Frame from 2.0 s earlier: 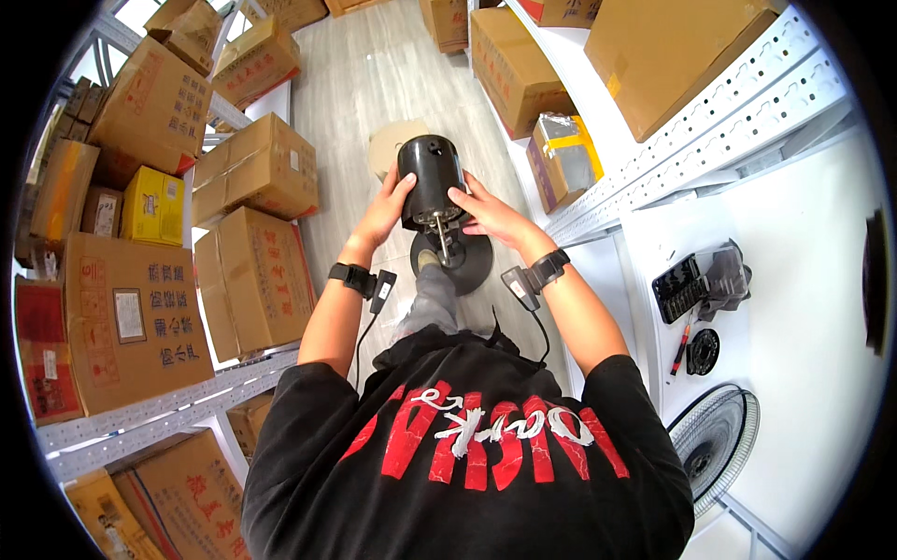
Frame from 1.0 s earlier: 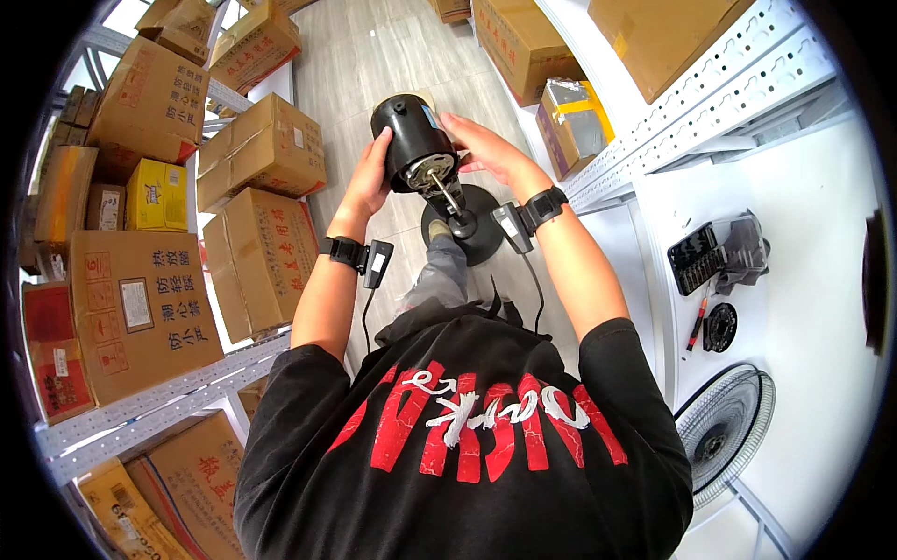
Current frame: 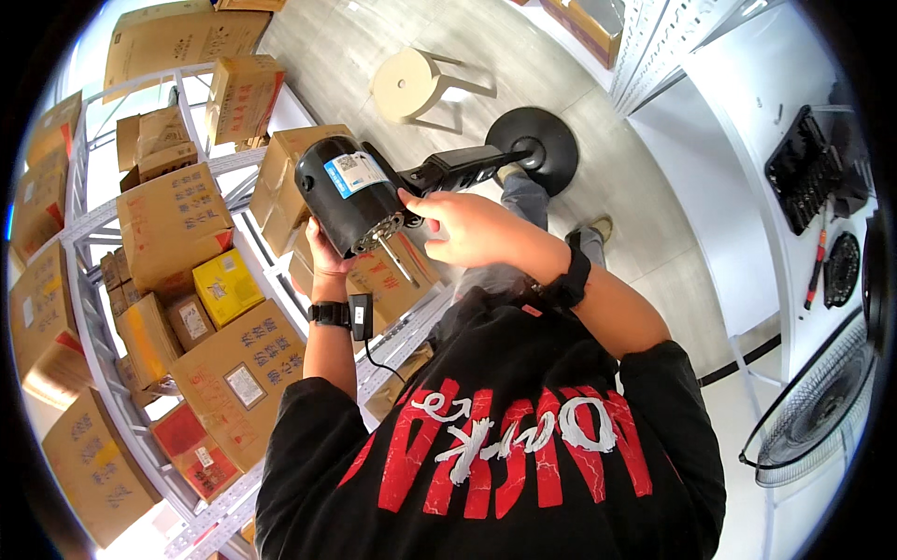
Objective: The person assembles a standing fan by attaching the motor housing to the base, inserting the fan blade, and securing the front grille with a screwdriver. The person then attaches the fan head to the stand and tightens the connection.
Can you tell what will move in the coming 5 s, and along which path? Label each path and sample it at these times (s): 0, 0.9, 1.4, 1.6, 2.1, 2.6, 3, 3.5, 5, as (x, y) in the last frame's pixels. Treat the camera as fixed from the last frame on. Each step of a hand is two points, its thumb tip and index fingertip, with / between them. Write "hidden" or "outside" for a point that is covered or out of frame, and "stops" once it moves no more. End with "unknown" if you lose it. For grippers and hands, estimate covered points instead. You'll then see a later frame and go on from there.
black standing fan body with motor head: (350, 196) (290, 231) (284, 229) (292, 230) (364, 185) (377, 179) (372, 176) (365, 174) (385, 164)
round black vented motor cover: (841, 270) (841, 270) (841, 270) (841, 270) (841, 270) (841, 270) (841, 270) (841, 270) (866, 261)
left hand: (306, 219)/(335, 193) (240, 237)/(266, 216) (251, 218)/(272, 204) (247, 230)/(269, 209) (314, 172)/(309, 159) (335, 160)/(326, 157) (324, 161)/(321, 157) (315, 157)/(327, 144) (325, 156)/(327, 160)
right hand: (432, 246)/(405, 193) (435, 259)/(394, 211) (431, 257)/(397, 224) (436, 261)/(404, 218) (455, 232)/(428, 199) (479, 223)/(452, 171) (572, 225)/(555, 175) (705, 310)/(699, 260) unknown

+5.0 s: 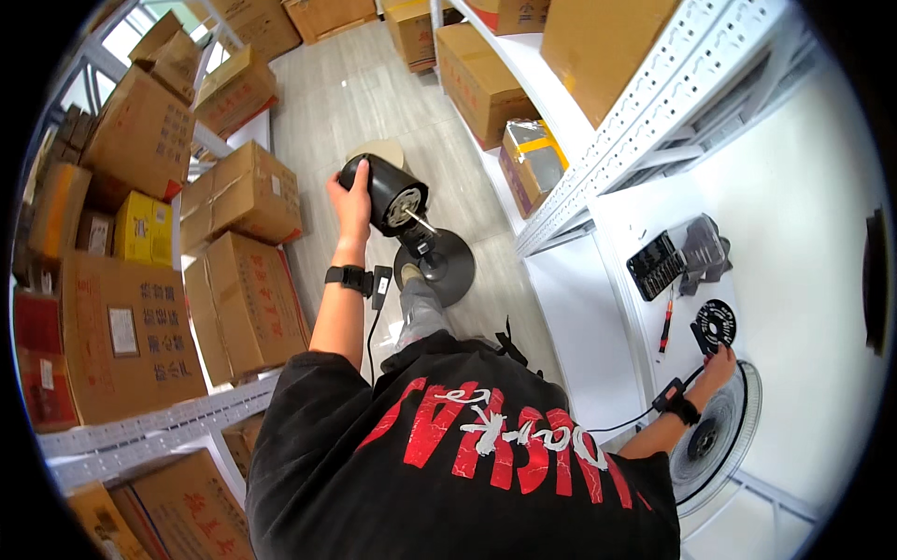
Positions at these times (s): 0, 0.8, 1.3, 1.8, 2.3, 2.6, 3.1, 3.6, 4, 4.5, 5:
round black vented motor cover: (713, 325) (489, 225) (474, 204) (443, 197) (417, 212) (426, 233) (422, 231) (412, 223) (416, 222) (412, 221) (412, 211)
left hand: (363, 163)/(342, 171) (363, 172)/(342, 169) (387, 214)/(362, 182) (380, 213)/(359, 184) (410, 227)/(374, 186) (401, 224)/(372, 188) (415, 248)/(373, 187) (405, 248)/(373, 187) (399, 242)/(374, 189) (398, 239)/(375, 191) (394, 230)/(376, 190)
right hand: (721, 341)/(724, 341) (513, 216)/(512, 204) (491, 216)/(496, 196) (449, 226)/(461, 198) (430, 256)/(430, 227) (431, 272)/(432, 239) (419, 275)/(419, 239) (432, 251)/(417, 224) (456, 228)/(455, 202) (442, 220)/(442, 206) (440, 204)/(440, 189)

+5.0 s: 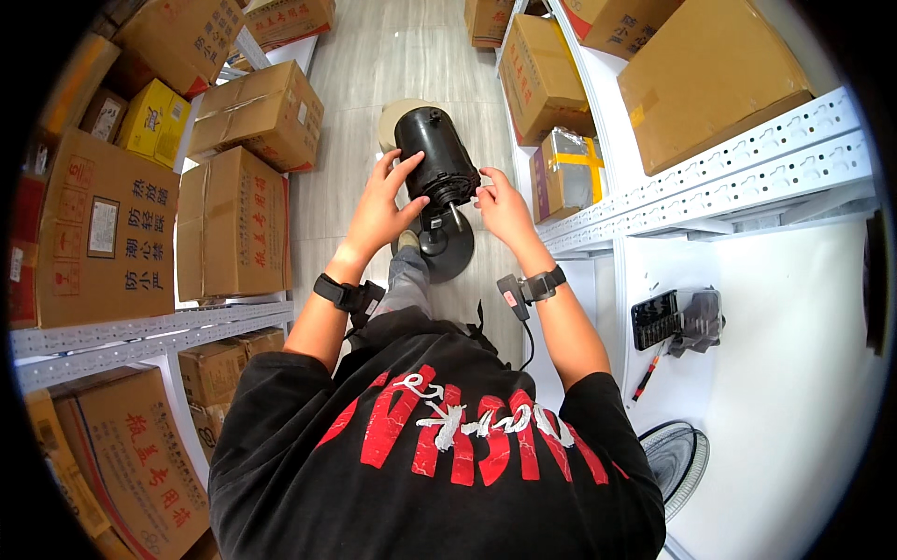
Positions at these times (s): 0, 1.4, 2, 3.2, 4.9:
left hand: (424, 203)/(421, 155) (428, 199)/(426, 147) (424, 193)/(426, 150) (426, 205)/(429, 146) (437, 177)/(435, 142)
right hand: (477, 190)/(480, 175) (470, 174)/(471, 159) (470, 178)/(473, 168) (461, 175)/(472, 159) (454, 176)/(470, 155)

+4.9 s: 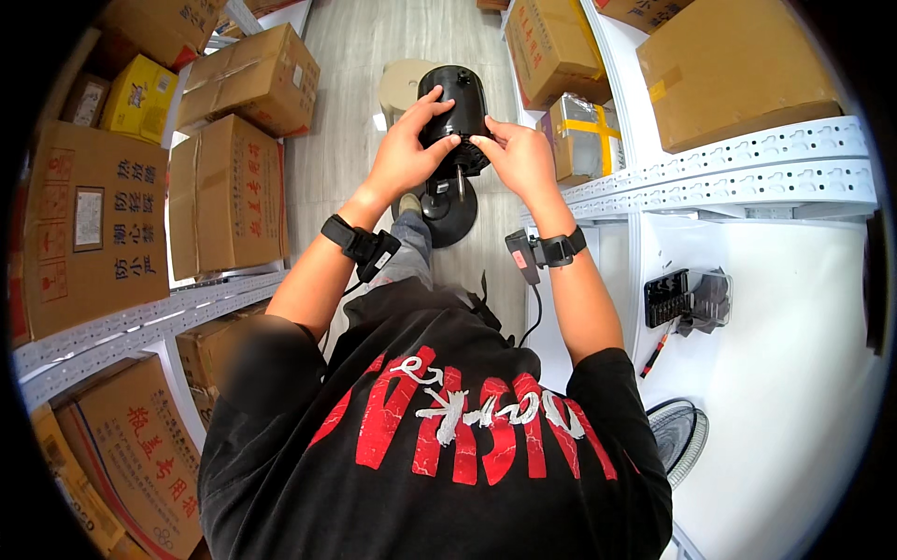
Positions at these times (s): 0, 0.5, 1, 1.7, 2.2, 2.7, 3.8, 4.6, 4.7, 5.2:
left hand: (453, 141)/(453, 104) (458, 144)/(463, 100) (458, 143)/(459, 102) (464, 149)/(469, 101) (461, 145)/(464, 100) (429, 173)/(454, 95) (430, 171)/(448, 93) (430, 170)/(442, 91) (432, 172)/(431, 86) (440, 177)/(419, 102)
right hand: (472, 140)/(488, 119) (469, 141)/(480, 104) (469, 143)/(479, 108) (469, 141)/(473, 106) (468, 142)/(470, 106) (474, 158)/(478, 115) (467, 162)/(477, 118) (459, 168)/(460, 149) (459, 170)/(461, 154) (478, 169)/(491, 90)

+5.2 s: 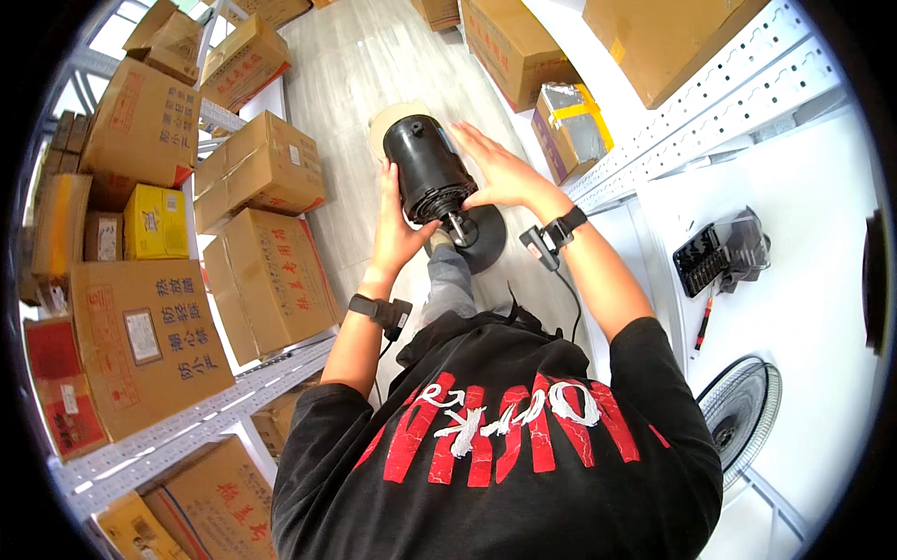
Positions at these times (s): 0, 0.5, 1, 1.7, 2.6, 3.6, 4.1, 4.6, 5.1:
round black vented motor cover: (443, 202) (447, 190) (453, 191) (459, 181) (463, 180) (461, 182) (456, 186) (443, 191) (437, 190)
left hand: (437, 221)/(391, 161) (442, 216)/(389, 162) (455, 225)/(394, 179) (456, 214)/(401, 172) (462, 208)/(441, 203) (456, 208)/(439, 206) (447, 210)/(428, 206) (435, 216)/(427, 214) (432, 213)/(423, 209)
right hand: (469, 202)/(450, 125) (468, 190)/(418, 131) (474, 186)/(428, 130) (482, 180)/(444, 118) (479, 185)/(445, 120) (480, 182)/(443, 120) (472, 198)/(469, 185) (465, 202)/(466, 190) (461, 201)/(465, 190)

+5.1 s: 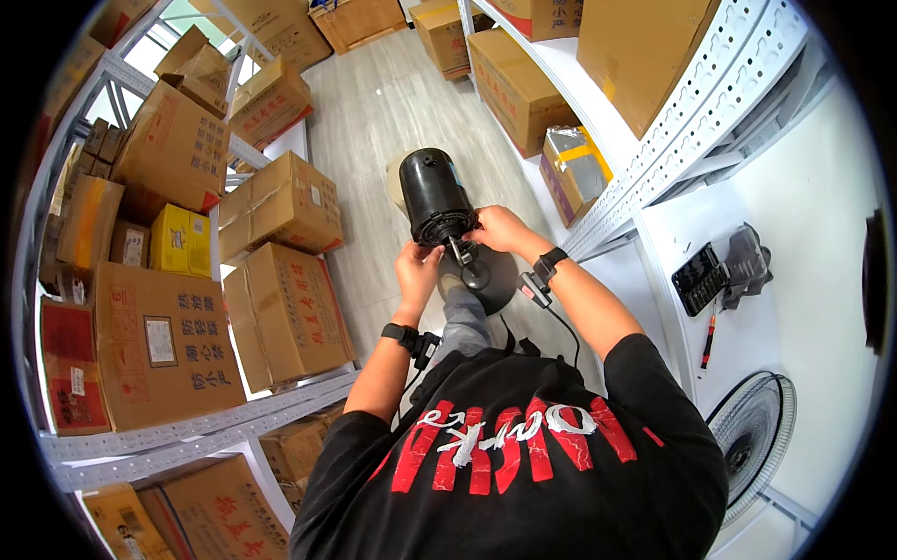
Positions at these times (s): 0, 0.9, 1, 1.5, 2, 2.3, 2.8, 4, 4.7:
left hand: (442, 249)/(433, 246) (438, 251)/(430, 247) (439, 250)/(431, 247) (438, 253)/(418, 219) (444, 248)/(400, 177) (439, 250)/(400, 181) (434, 228)/(425, 159) (437, 221)/(432, 177) (437, 218)/(427, 178)

